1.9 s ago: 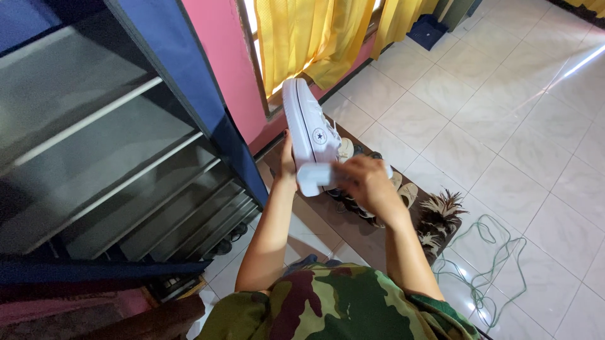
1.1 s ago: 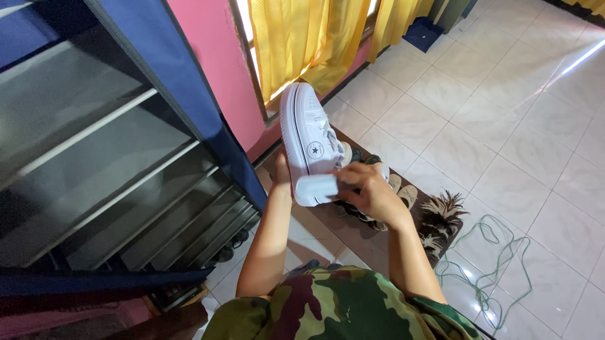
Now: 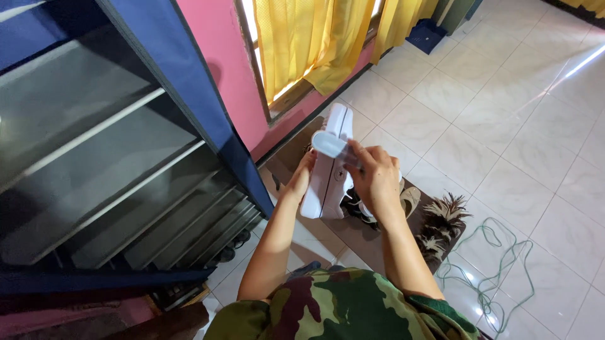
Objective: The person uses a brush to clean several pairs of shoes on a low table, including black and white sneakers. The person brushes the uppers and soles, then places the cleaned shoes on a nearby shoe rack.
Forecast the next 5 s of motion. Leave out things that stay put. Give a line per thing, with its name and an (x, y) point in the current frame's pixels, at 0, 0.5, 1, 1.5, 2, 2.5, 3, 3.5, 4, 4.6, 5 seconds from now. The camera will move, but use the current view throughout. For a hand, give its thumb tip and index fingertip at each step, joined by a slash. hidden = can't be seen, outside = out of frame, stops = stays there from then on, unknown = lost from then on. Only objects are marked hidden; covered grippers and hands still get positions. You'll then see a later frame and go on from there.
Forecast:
light blue shoe brush: (344, 151) (344, 150) (338, 164) (353, 149) (344, 155) (343, 166) (369, 146) (359, 136) (367, 123) (365, 139) (343, 152)
white platform sneaker with star logo: (328, 164) (328, 169) (328, 177) (324, 185) (321, 184) (324, 182) (324, 190) (322, 194) (319, 189) (317, 181) (315, 180)
left hand: (312, 152)/(325, 148) (308, 160)/(318, 157) (325, 165)/(324, 151) (319, 179)/(317, 157) (300, 163)/(312, 162) (300, 158)/(318, 158) (316, 167)/(321, 152) (315, 166)/(326, 156) (305, 162)/(324, 165) (279, 150)/(297, 148) (252, 187)/(270, 179)
right hand: (346, 166)/(350, 140) (346, 164)/(353, 137) (343, 177)/(344, 154) (349, 168)/(354, 143) (343, 171)/(345, 146) (347, 188)/(344, 163) (368, 165)/(373, 142) (360, 147)/(359, 128) (376, 113)/(370, 127) (374, 132)/(371, 138) (348, 144)/(352, 149)

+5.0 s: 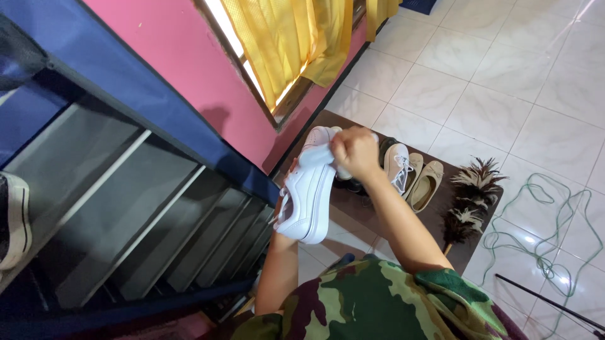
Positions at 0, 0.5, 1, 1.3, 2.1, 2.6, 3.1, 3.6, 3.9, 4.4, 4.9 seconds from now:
light blue shoe brush: (328, 154) (325, 154) (339, 154) (326, 176) (314, 192) (308, 169) (300, 176) (320, 195) (341, 169) (349, 156) (343, 155)
white platform sneaker with star logo: (307, 188) (303, 192) (300, 188) (297, 184) (304, 184) (305, 185) (298, 167) (297, 157) (306, 160) (320, 158) (327, 151)
left hand: (246, 210)/(263, 198) (277, 197)/(288, 182) (296, 172)/(302, 156) (300, 171)/(305, 153) (294, 167)/(302, 153) (300, 170)/(306, 160) (304, 169)/(297, 159) (309, 160)/(299, 149) (307, 156)/(303, 147) (291, 144)/(314, 139) (306, 155)/(319, 150)
right hand: (330, 146)/(336, 149) (333, 141)/(332, 146) (345, 145)/(347, 149) (330, 162)/(333, 167) (321, 177)/(325, 180) (310, 158)/(320, 163) (303, 162)/(314, 166) (322, 182)/(331, 181) (349, 155)/(350, 167) (360, 152)/(348, 160) (353, 143)/(348, 145)

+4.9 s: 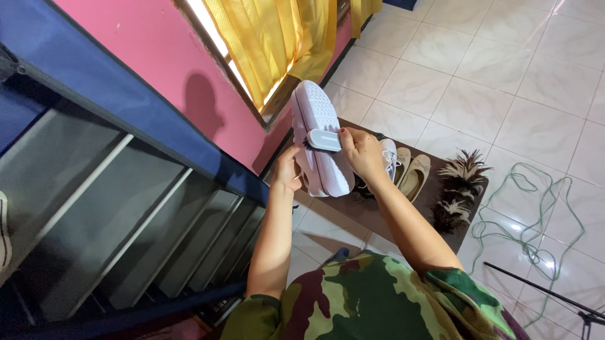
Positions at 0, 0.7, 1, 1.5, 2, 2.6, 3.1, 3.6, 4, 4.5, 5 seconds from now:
light blue shoe brush: (334, 142) (330, 172) (338, 167) (338, 161) (336, 154) (332, 148) (355, 116) (332, 147) (315, 143) (249, 180) (180, 255)
white platform sneaker with star logo: (319, 140) (306, 136) (306, 139) (321, 152) (326, 160) (327, 167) (332, 172) (320, 156) (284, 160) (214, 198) (96, 231)
left hand: (297, 145)/(311, 139) (283, 134)/(307, 127) (283, 136)/(306, 129) (296, 143)/(323, 139) (306, 160)/(318, 146) (307, 153)/(331, 157) (311, 154)/(335, 155) (296, 155)/(313, 151) (264, 193)/(262, 166) (215, 248)/(194, 217) (118, 280)/(97, 258)
right hand: (343, 129)/(339, 131) (334, 158)/(341, 162) (338, 157)/(346, 161) (340, 144)/(345, 150) (339, 136)/(346, 145) (337, 127)/(343, 137) (364, 99)/(368, 117) (322, 164)/(331, 143) (301, 161)/(297, 155) (236, 202)/(230, 190) (163, 271)/(141, 242)

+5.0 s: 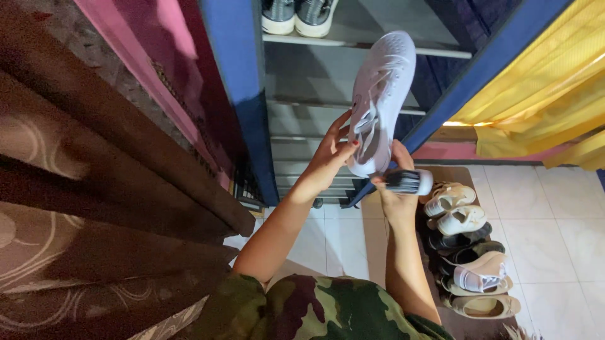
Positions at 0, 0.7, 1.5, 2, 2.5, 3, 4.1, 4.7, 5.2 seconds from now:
light blue shoe brush: (405, 182) (403, 51) (370, 27) (458, 82) (575, 225) (581, 281) (523, 284) (526, 287) (527, 290)
white platform sneaker with star logo: (381, 102) (366, 16) (360, 6) (364, 3) stops
left hand: (357, 145)/(349, 113) (365, 57)/(346, 14) (351, 33)/(342, 9) (409, 45)/(403, 8) (526, 155)/(535, 133) (545, 245)/(554, 230) (506, 252)/(504, 250) (501, 258)/(501, 258) (497, 265)/(495, 266)
right hand: (376, 174)/(397, 144) (374, 60)/(384, 47) (372, 39)/(379, 21) (455, 83)/(466, 71) (561, 222)/(571, 226) (566, 277)/(575, 281) (515, 280)/(520, 287) (519, 284)/(523, 291) (521, 285)/(524, 293)

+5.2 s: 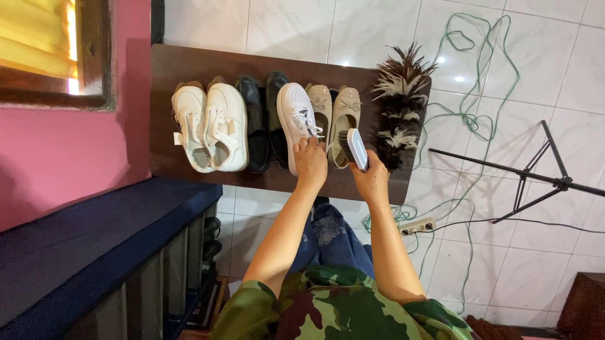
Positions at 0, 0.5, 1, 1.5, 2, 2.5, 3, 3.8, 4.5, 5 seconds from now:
light blue shoe brush: (357, 151) (356, 152) (356, 152) (356, 152) (349, 153) (337, 177) (324, 263) outside outside outside
white platform sneaker with star logo: (298, 124) (298, 124) (298, 124) (301, 121) (304, 125) (300, 106) (262, 132) (228, 152) (248, 156) (260, 148)
left hand: (322, 150)/(322, 149) (314, 159)/(313, 159) (328, 158)/(325, 156) (319, 160)/(309, 143) (310, 157)/(288, 140) (326, 177)/(293, 151) (231, 230)/(271, 197) (193, 317)/(201, 229) (198, 296)/(203, 222) (235, 249)/(227, 204)
right hand: (350, 161)/(359, 154) (350, 162)/(359, 156) (349, 162)/(358, 155) (351, 163)/(359, 156) (343, 165)/(351, 158) (343, 202)/(344, 172) (334, 290)/(329, 264) outside outside outside

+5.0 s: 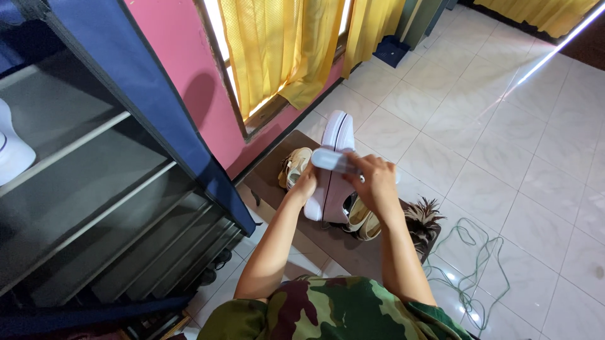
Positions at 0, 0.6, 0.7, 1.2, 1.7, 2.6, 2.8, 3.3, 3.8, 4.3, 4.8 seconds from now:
light blue shoe brush: (344, 163) (372, 145) (360, 155) (375, 138) (347, 151) (332, 189) (351, 167) (348, 166) (354, 161) (351, 164) (342, 174)
white platform sneaker with star logo: (332, 168) (334, 181) (334, 177) (335, 180) (329, 170) (313, 149) (307, 149) (301, 148) (309, 151) (311, 150) (310, 145)
left hand: (319, 162)/(318, 157) (323, 167)/(323, 162) (321, 165)/(322, 162) (328, 174)/(333, 160) (304, 157)/(323, 156) (298, 149)/(314, 144) (290, 146)/(304, 142) (284, 146)/(300, 141) (299, 146)/(318, 141) (299, 151)/(319, 142) (291, 149)/(318, 140)
right hand: (345, 173)/(348, 152) (365, 156)/(377, 134) (361, 165)/(369, 142) (369, 152)/(381, 132) (344, 165)/(349, 147) (339, 198)/(337, 179) (349, 183)/(350, 164) (346, 180)/(350, 157) (350, 175)/(360, 151) (346, 179)/(352, 155) (338, 190)/(342, 163)

